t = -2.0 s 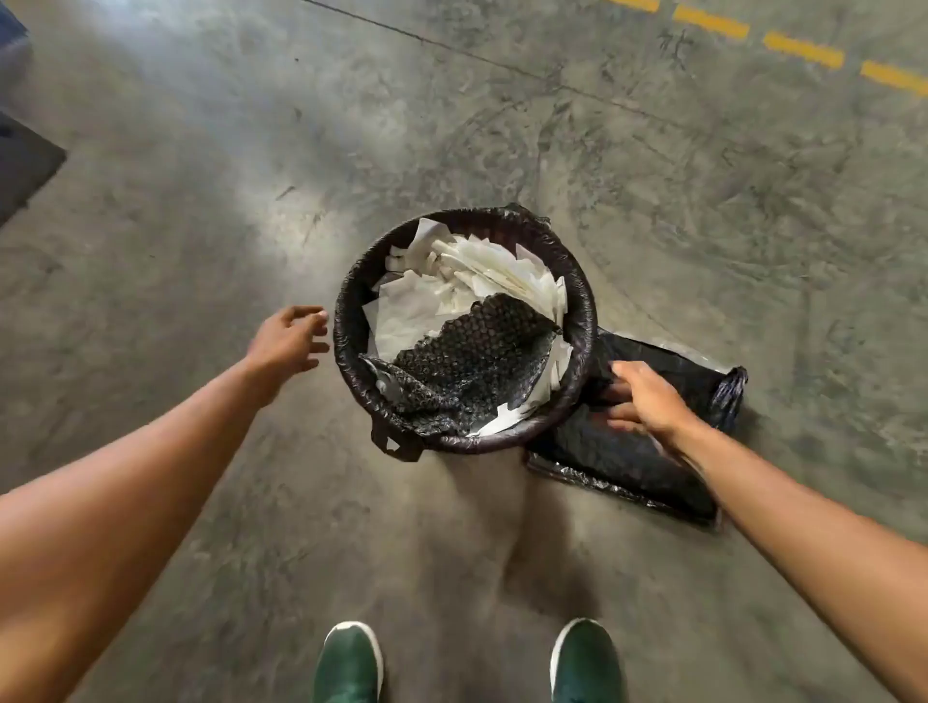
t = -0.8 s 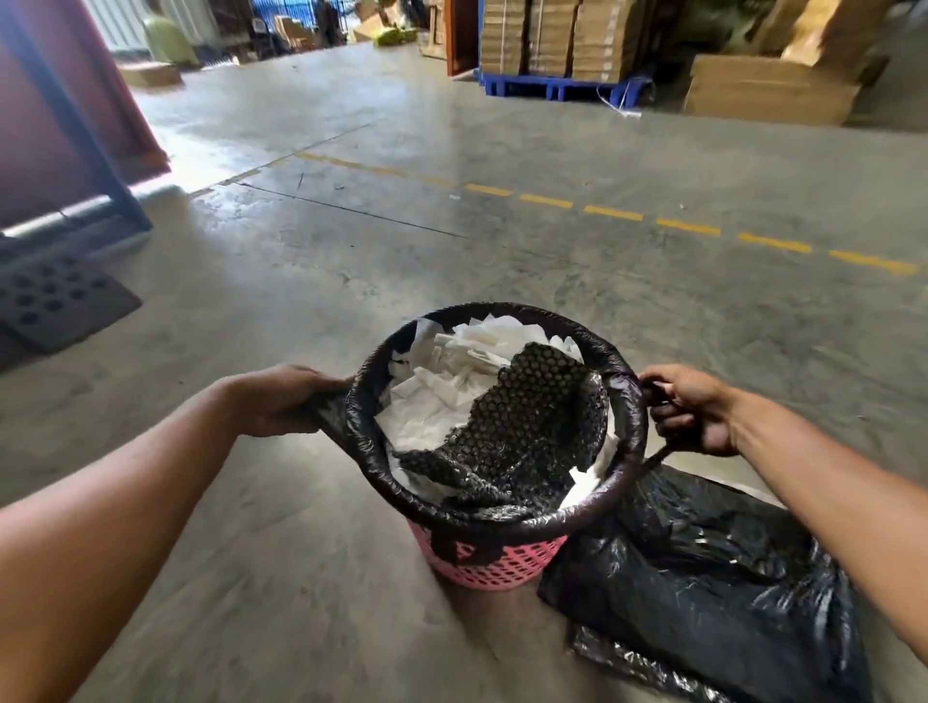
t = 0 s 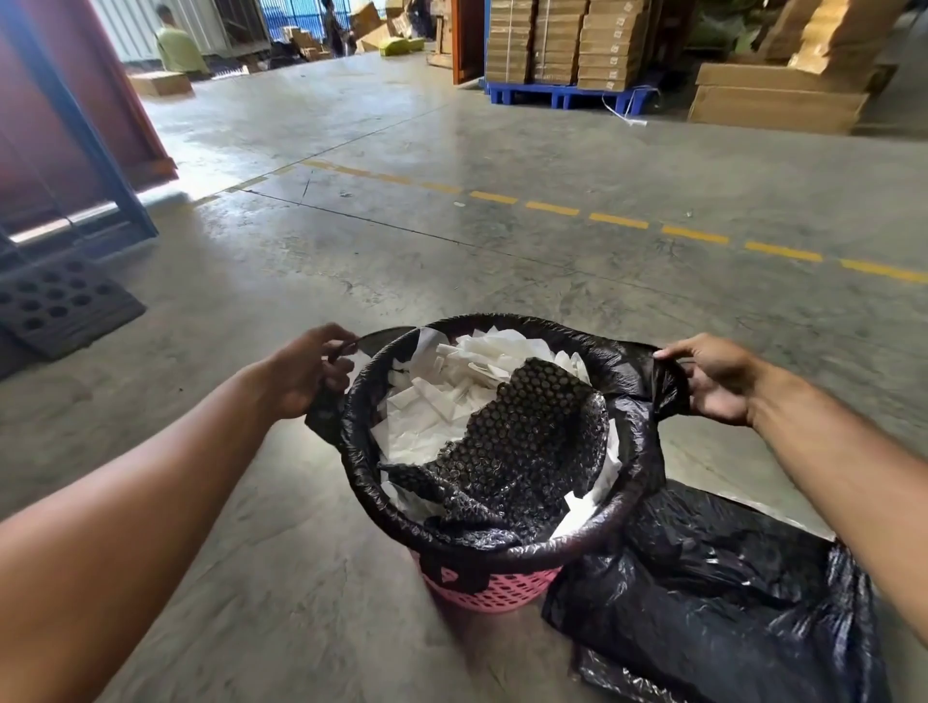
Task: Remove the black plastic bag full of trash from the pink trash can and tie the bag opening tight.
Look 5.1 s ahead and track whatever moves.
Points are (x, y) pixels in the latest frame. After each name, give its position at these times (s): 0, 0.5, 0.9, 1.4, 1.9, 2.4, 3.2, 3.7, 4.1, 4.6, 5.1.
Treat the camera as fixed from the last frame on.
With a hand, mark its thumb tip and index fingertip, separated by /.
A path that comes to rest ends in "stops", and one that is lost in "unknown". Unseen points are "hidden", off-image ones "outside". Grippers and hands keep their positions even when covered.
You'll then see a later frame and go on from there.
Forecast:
black plastic bag full of trash: (496, 439) (495, 441) (497, 436) (496, 437) (489, 435) (491, 446) (489, 444) (489, 420) (489, 432) stops
left hand: (357, 341)/(356, 355) (379, 315)/(382, 316) (352, 279)/(360, 282) (336, 338)/(331, 346) (338, 444)/(339, 446) (320, 455)/(342, 449) (305, 508)/(310, 489) (285, 343)/(294, 355) (279, 276)/(292, 292) (356, 306)/(315, 284) (259, 306)/(259, 342)
right hand: (654, 359)/(645, 360) (613, 340)/(612, 339) (614, 318)/(608, 316) (644, 389)/(640, 376) (635, 528)/(620, 515) (637, 531)/(614, 520) (695, 439)/(687, 455) (711, 327)/(710, 350) (693, 270)/(700, 279) (639, 249)/(639, 255) (648, 256)/(649, 261)

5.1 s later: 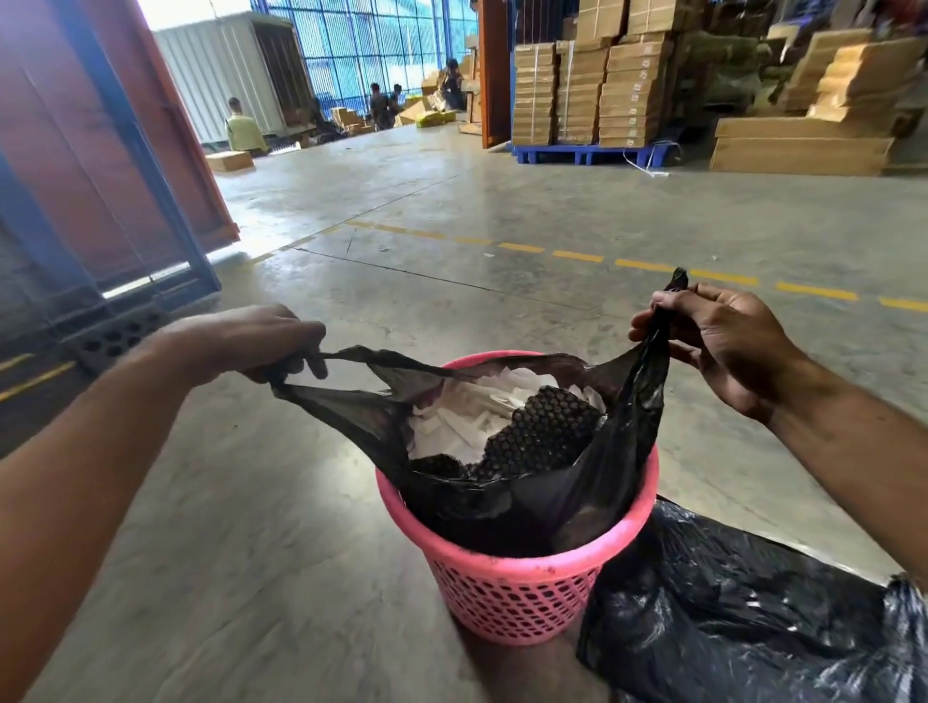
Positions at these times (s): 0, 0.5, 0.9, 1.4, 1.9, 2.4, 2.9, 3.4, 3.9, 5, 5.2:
black plastic bag full of trash: (512, 454) (525, 458) (527, 468) (517, 474) (510, 465) (509, 465) (495, 473) (514, 480) (511, 474) (514, 487) (513, 487)
left hand: (320, 346)/(318, 376) (519, 338)/(540, 311) (562, 359)/(560, 391) (540, 341)/(580, 376) (532, 338)/(556, 384) (510, 344)/(530, 364) (504, 339)/(522, 365) (525, 414)/(532, 409) (474, 429)/(458, 445) (537, 400)/(553, 414) (525, 391)/(537, 400)
right hand: (654, 297)/(655, 302) (564, 338)/(577, 339) (534, 331)/(535, 340) (582, 338)/(577, 332) (541, 355)/(550, 359) (561, 345)/(570, 347) (518, 443)/(520, 439) (545, 375)/(490, 353) (583, 420)/(592, 422) (531, 374)/(517, 361) (538, 403)/(524, 375)

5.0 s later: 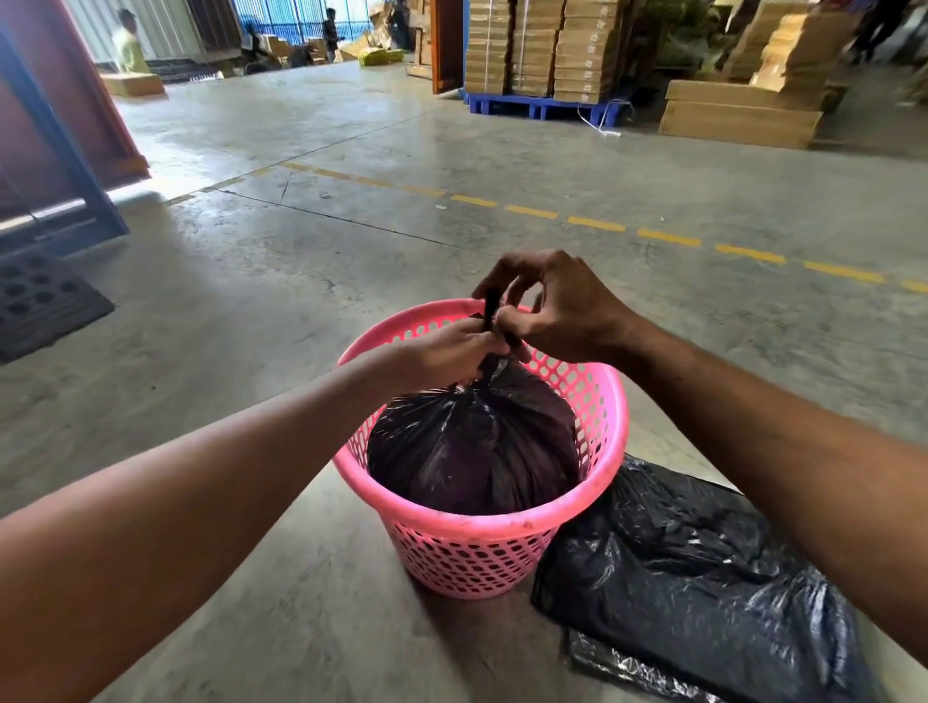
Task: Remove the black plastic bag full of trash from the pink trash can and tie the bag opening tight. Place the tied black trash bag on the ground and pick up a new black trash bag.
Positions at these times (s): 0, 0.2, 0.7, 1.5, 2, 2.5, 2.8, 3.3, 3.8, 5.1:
black plastic bag full of trash: (476, 439) (474, 440) (473, 436) (463, 440) (463, 443) (474, 435) (474, 434) (472, 426) (472, 410) (244, 426)
pink perforated trash can: (478, 464) (478, 464) (478, 464) (478, 464) (478, 464) (478, 464) (478, 464) (478, 464) (475, 467) (469, 445)
left hand: (500, 348)/(517, 361) (487, 337)/(499, 347) (470, 340)/(484, 357) (476, 304)/(477, 331) (445, 356)/(467, 351) (438, 366)/(450, 361) (424, 373)/(440, 364) (459, 380)/(467, 359) (464, 349)/(475, 341) (206, 351)/(191, 350)
right hand: (496, 315)/(481, 302) (502, 349)/(487, 319) (521, 349)/(517, 347) (488, 412)/(481, 378) (470, 414)/(453, 396) (502, 367)/(497, 364) (510, 386)/(505, 383) (586, 353)/(602, 326) (605, 385)/(606, 378) (587, 391)/(589, 408)

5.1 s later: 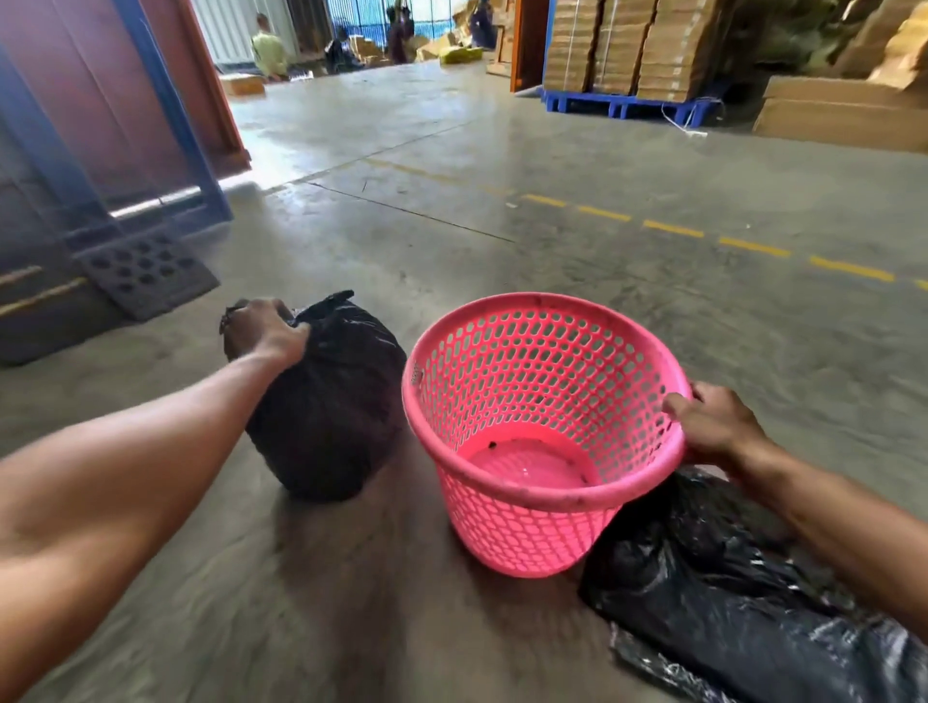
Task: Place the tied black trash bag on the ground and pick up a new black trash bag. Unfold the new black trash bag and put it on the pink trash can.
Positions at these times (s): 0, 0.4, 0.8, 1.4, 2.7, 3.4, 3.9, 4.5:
pink perforated trash can: (536, 435) (502, 409) stops
empty black plastic bag: (740, 594) (740, 594) (740, 594) (766, 601) (923, 581) (740, 140) (497, 227) (509, 347)
left hand: (309, 328)/(296, 326) (333, 319)/(314, 328) (508, 217)/(502, 216) (670, 537)/(630, 497) (786, 534)/(799, 525) outside (486, 161)/(504, 178) (461, 304)/(470, 285)
right hand: (657, 396)/(658, 413) (612, 371)/(609, 381) (716, 330)/(713, 357) (899, 631)/outside outside outside/(706, 2) (507, 171)/(495, 185) (536, 299)/(528, 295)

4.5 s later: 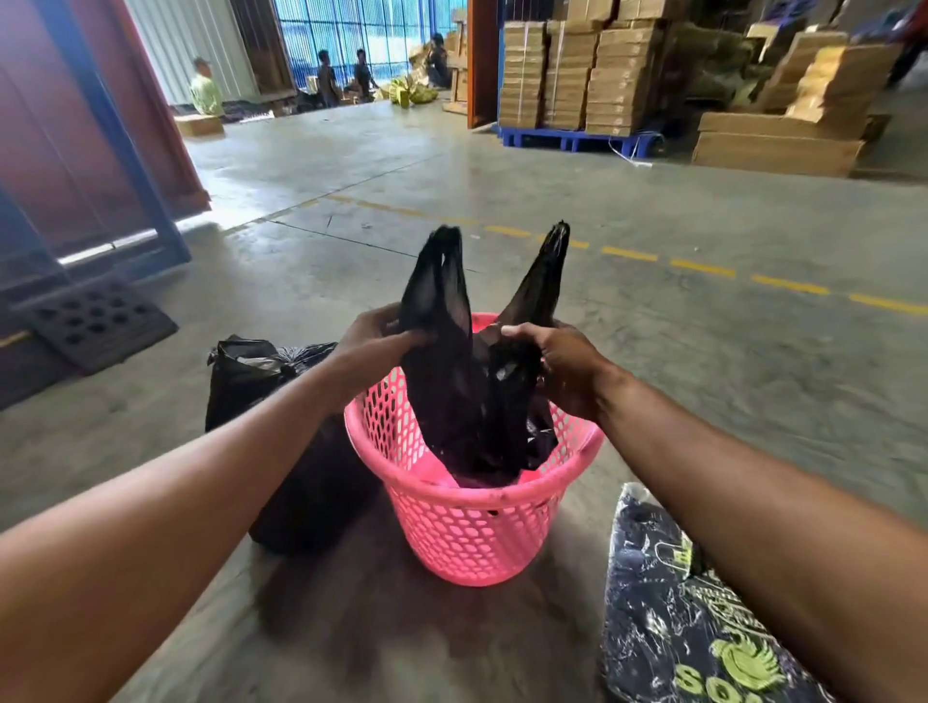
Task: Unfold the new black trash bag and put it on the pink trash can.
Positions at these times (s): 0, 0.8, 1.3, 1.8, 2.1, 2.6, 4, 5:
empty black plastic bag: (478, 384) (468, 398) (464, 435) (479, 472) (482, 469) (475, 467) (484, 431) (493, 457)
left hand: (429, 344)/(436, 325) (390, 305)/(390, 294) (306, 454)/(289, 439) (190, 479)/(228, 456) (378, 548)/(353, 477) (272, 489)/(305, 514) (390, 347)/(347, 366) (413, 324)/(399, 333)
right hand: (502, 336)/(494, 331) (568, 329)/(560, 333) (621, 477)/(604, 454) (682, 515)/(667, 479) (592, 489)/(604, 454) (653, 453)/(655, 434) (586, 355)/(608, 361) (542, 322)/(556, 328)

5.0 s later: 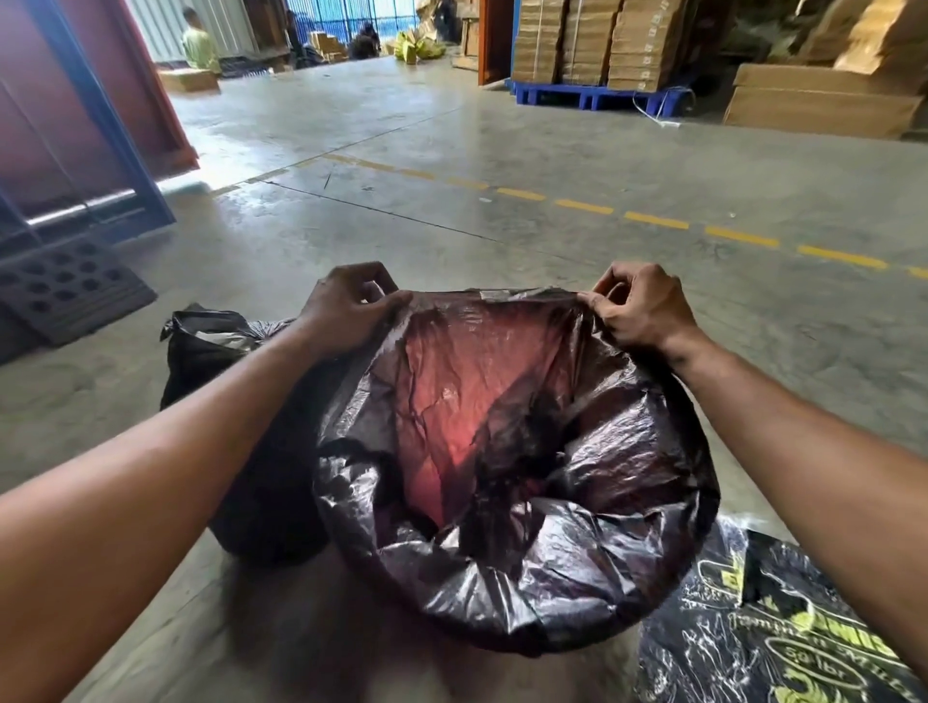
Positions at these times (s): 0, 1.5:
pink perforated trash can: (508, 478) (544, 535)
empty black plastic bag: (510, 464) (534, 444)
left hand: (412, 295)/(395, 306) (387, 373)/(406, 414)
right hand: (576, 295)/(594, 303) (665, 408)/(676, 431)

